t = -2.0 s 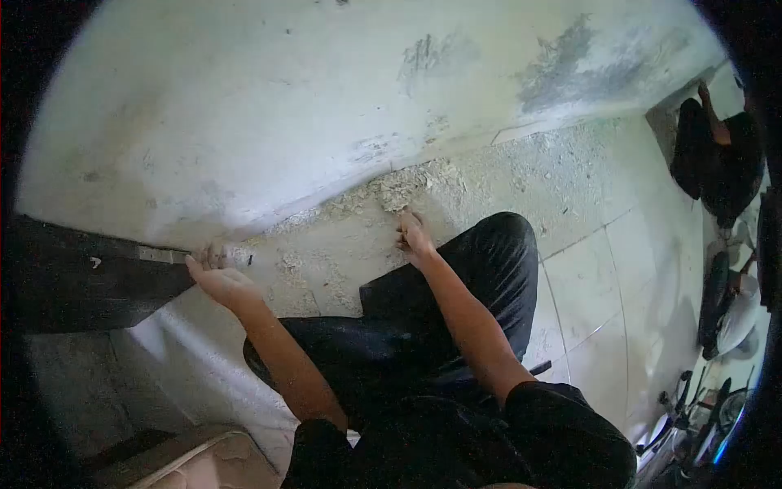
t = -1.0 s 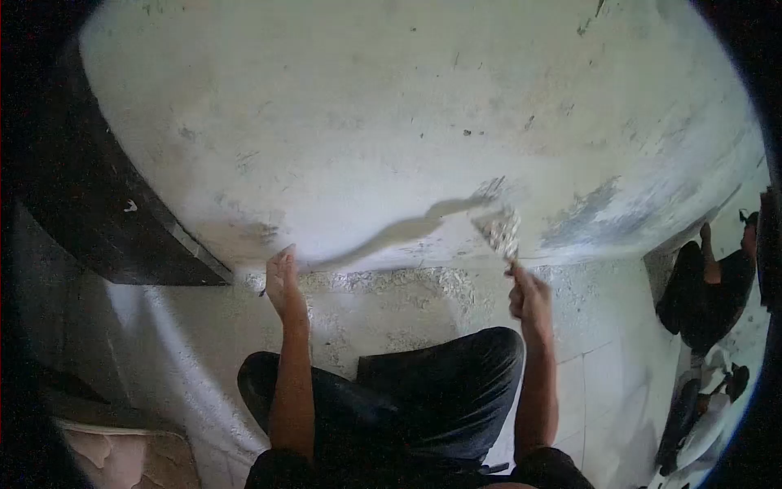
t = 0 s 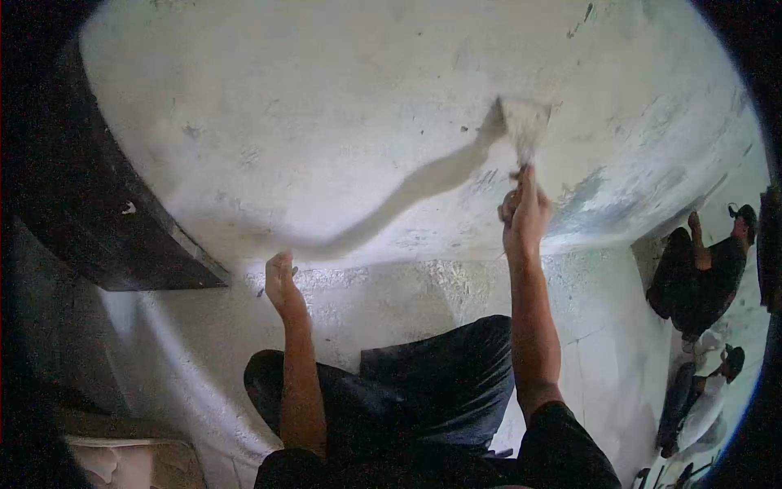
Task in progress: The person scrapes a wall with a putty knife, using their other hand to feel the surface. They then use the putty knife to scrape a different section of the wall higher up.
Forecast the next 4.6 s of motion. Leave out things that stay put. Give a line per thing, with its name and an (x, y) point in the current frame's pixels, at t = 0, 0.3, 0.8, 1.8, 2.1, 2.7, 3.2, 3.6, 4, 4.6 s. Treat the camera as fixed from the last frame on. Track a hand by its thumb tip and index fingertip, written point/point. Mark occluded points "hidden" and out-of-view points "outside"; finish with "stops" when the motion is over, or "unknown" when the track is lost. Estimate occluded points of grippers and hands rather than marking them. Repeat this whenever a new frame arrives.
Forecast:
metal putty knife with wooden handle: (525, 144) (544, 116) (524, 125) (567, 115) (570, 98) (597, 22) (558, 400) (546, 404) (586, 303) (650, 235)
left hand: (285, 257)/(288, 253) (292, 257)/(296, 253) (303, 259)/(309, 258) (314, 261)/(320, 261) (313, 260)/(320, 259) (315, 257)/(319, 257) (396, 236)/(389, 237) (635, 111)/(632, 104) (652, 141)/(653, 132) (686, 215)/(684, 192)
right hand: (531, 168)/(513, 178) (548, 142)/(527, 152) (528, 157)/(529, 155) (587, 151)/(589, 126) (579, 157)/(583, 118) (620, 76)/(621, 36) (561, 396)/(561, 394) (545, 407)/(546, 405) (589, 315)/(588, 317) (657, 244)/(653, 235)

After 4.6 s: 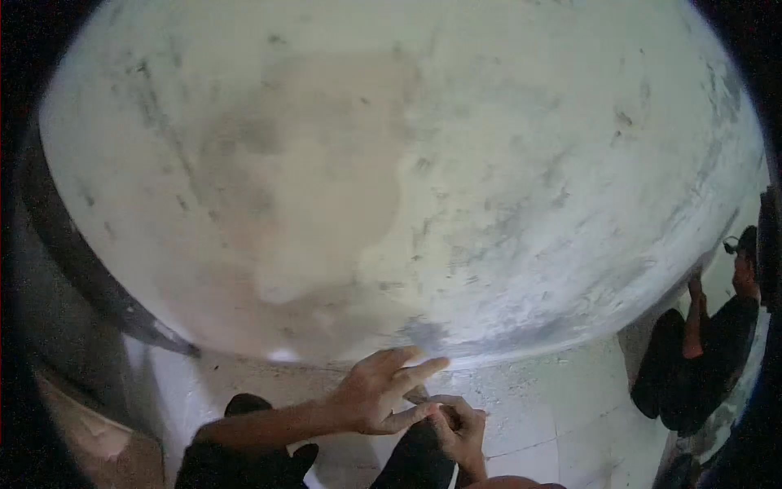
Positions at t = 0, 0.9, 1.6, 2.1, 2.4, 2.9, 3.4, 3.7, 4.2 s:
metal putty knife with wooden handle: (420, 399) (156, 289) (110, 182) (130, 138) (108, 133) (77, 152) (93, 176) (117, 172) (110, 194)
left hand: (431, 398)/(438, 364) (140, 245)/(138, 206) (160, 207)/(143, 181) (153, 214)/(139, 187) (151, 217)/(134, 188) (150, 232)/(125, 196) (154, 229)/(131, 193) stops
right hand: (433, 411)/(436, 398) (142, 315)/(154, 334) (79, 102)/(93, 149) (108, 47)/(107, 82) (89, 77)/(103, 103) (62, 130)/(87, 127) (75, 126)/(93, 150) (101, 100)/(105, 128) (81, 127)/(105, 159)

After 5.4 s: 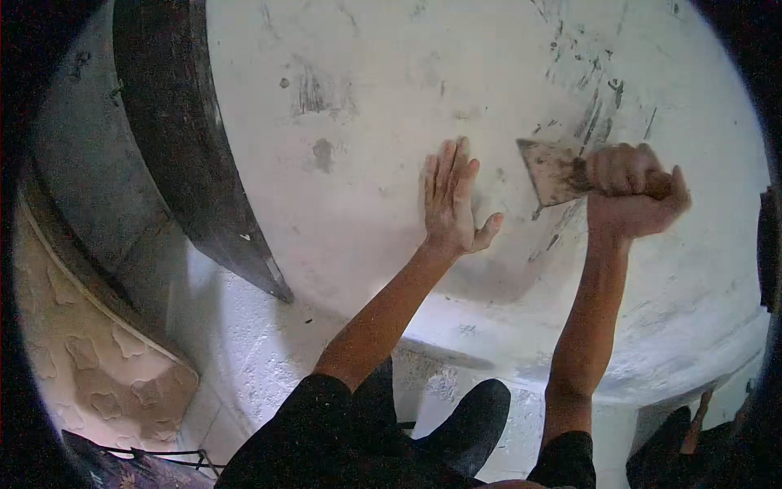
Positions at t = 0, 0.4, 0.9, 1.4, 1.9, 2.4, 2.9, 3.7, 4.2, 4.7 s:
metal putty knife with wooden handle: (572, 174) (607, 195) (607, 198) (620, 210) (634, 205) (599, 197) (577, 190) (570, 210) (561, 207) (574, 204)
right hand: (697, 192)/(655, 205) (707, 220)/(664, 229) (704, 222)/(662, 233) (708, 246)/(672, 255) (721, 225)/(688, 237) (697, 240)/(656, 250) (688, 231)/(647, 234) (608, 228)/(599, 227) (636, 212)/(612, 233) (653, 235)/(616, 239)

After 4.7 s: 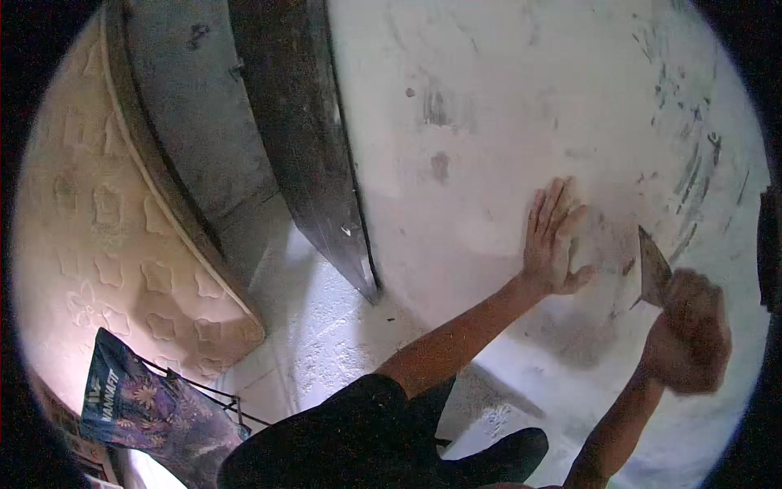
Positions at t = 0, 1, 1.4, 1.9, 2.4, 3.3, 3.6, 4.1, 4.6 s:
metal putty knife with wooden handle: (657, 276) (668, 330) (673, 323) (690, 306) (669, 301) (718, 253) (692, 242) (688, 257) (696, 247)
right hand: (718, 328)/(685, 323) (666, 379)/(659, 385) (718, 389)/(687, 357) unknown

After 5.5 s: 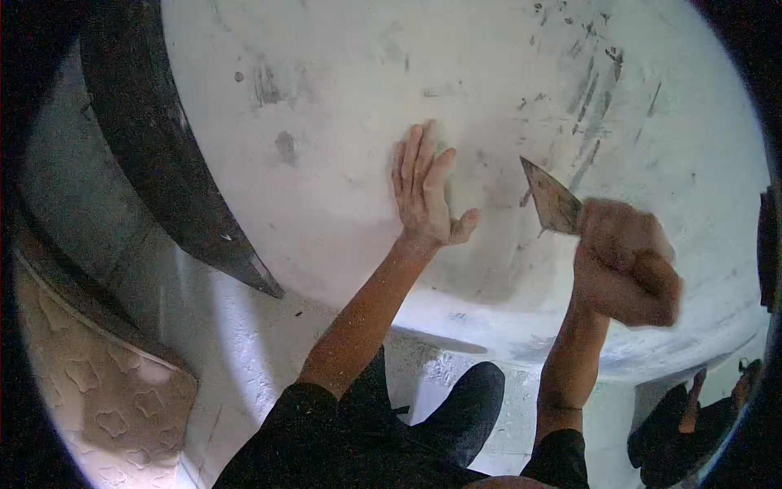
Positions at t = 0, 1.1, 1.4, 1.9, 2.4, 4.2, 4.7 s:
metal putty knife with wooden handle: (566, 209) (583, 258) (544, 255) (536, 253) (569, 276) (527, 256) (569, 246)
right hand: (669, 265)/(619, 251) (614, 291)/(599, 295) (582, 259)/(577, 267) (571, 272)/(569, 256) (570, 259)/(565, 253) (551, 269)/(558, 263) (582, 264)/(575, 267)

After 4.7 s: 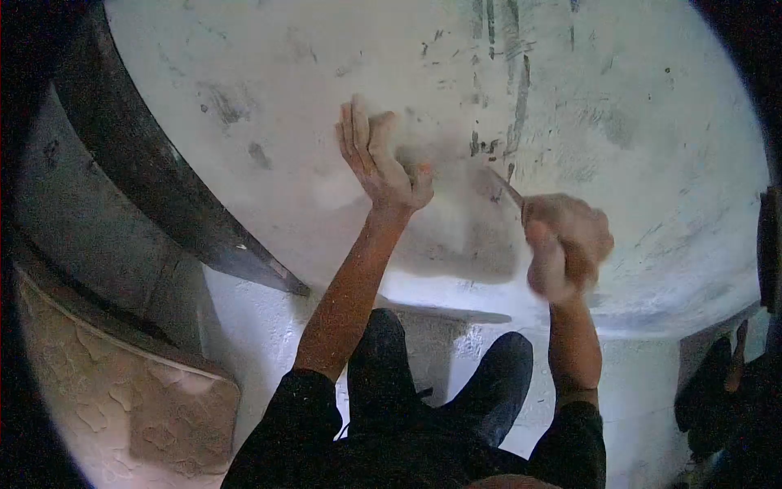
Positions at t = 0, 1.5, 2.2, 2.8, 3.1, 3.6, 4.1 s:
metal putty knife with wooden handle: (516, 198) (544, 229) (515, 235) (492, 200) (495, 195) (490, 216) (500, 243)
right hand: (532, 216)/(534, 222) (505, 205)/(506, 214) (525, 251)/(533, 267) (534, 243)/(535, 231) (525, 245)/(521, 242) (508, 258)/(514, 263) (510, 257)/(514, 247)

